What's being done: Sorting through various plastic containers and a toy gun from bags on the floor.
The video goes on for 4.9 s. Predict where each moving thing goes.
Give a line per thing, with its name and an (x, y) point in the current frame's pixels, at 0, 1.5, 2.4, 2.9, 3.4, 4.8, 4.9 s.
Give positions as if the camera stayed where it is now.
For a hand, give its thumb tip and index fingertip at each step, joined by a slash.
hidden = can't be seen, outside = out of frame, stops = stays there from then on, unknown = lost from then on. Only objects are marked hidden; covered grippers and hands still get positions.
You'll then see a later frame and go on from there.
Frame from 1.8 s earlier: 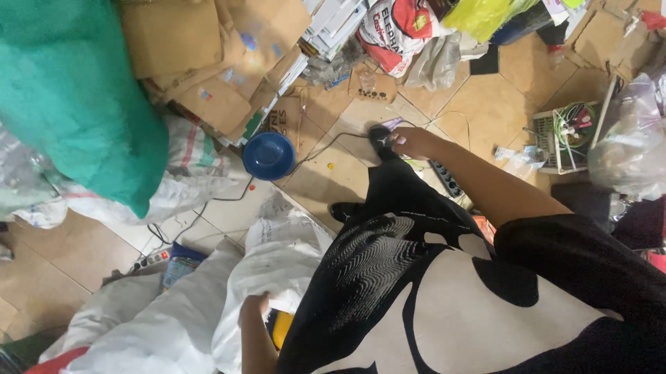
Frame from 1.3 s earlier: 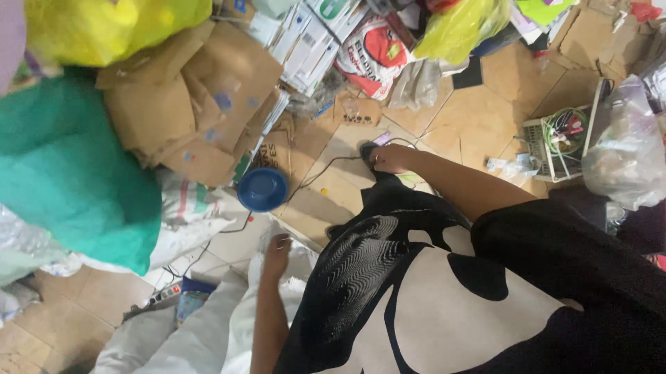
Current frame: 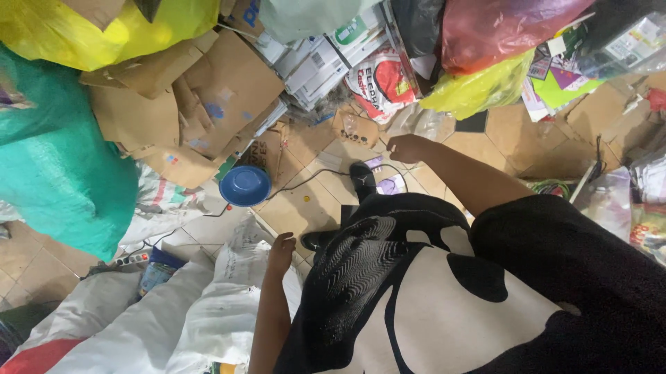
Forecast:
open white woven sack with blue and yellow items: (229, 310) (243, 355) (250, 344) (246, 351) (244, 343) (249, 347) (249, 346)
left hand: (294, 240)/(293, 234) (291, 303)/(291, 300) (313, 335)/(319, 330) (233, 334)/(245, 355) (243, 327)/(255, 323) (285, 352)/(290, 348) (288, 357)/(300, 345)
right hand: (391, 158)/(389, 149) (266, 194)/(264, 188) (178, 283)/(180, 281) (144, 272)/(149, 271) (144, 287)/(151, 286) (164, 266)/(165, 264) (163, 283)/(165, 280)

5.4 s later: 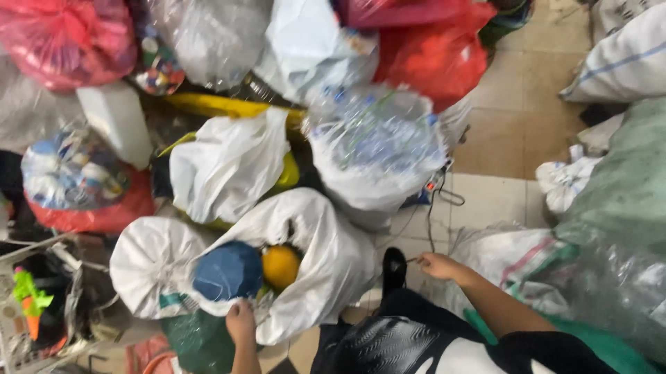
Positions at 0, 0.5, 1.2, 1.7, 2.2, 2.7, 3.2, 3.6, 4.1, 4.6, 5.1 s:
open white woven sack with blue and yellow items: (286, 266) (287, 266) (290, 251) (277, 256) (277, 256) (277, 256) (277, 256) (277, 256) (277, 256) hidden hidden
white sack of clear plastic bottles: (375, 151) (375, 151) (375, 151) (374, 137) (383, 130) (377, 133) (377, 126) (368, 141) (377, 140) (380, 133) hidden
left hand: (247, 297)/(252, 302) (331, 318)/(330, 318) (296, 300)/(297, 297) (391, 201)/(368, 190) (403, 170)/(371, 165) (410, 176)/(377, 165) (412, 185)/(379, 163) (405, 205)/(378, 189) (426, 171)/(389, 184) (450, 149)/(436, 155) (503, 53)/(491, 55)
right hand: (423, 268)/(420, 259) (461, 250)/(459, 244) (428, 192)/(432, 165) (434, 161)/(421, 128) (462, 161)/(441, 132) (471, 158)/(460, 145) (536, 183)/(535, 176) (541, 156)/(535, 149) (627, 124)/(617, 121) (662, 92)/(648, 91) outside/(660, 15)

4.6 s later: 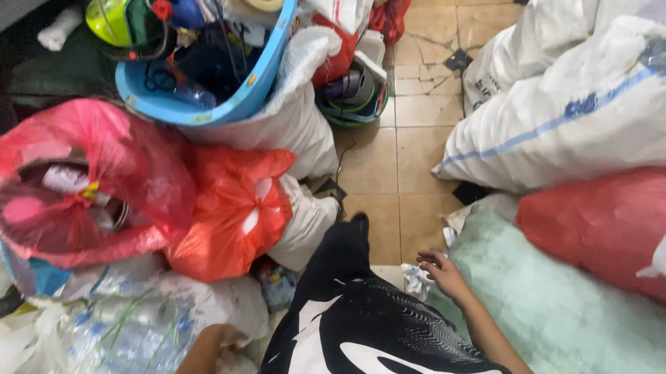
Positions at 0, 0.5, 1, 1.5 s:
left hand: (249, 316)/(246, 313) (310, 195)/(307, 190) (316, 142)/(312, 144) (352, 138)/(346, 140)
right hand: (423, 264)/(420, 254) (441, 167)/(437, 163) (431, 77)/(427, 78) (433, 10)/(427, 12)

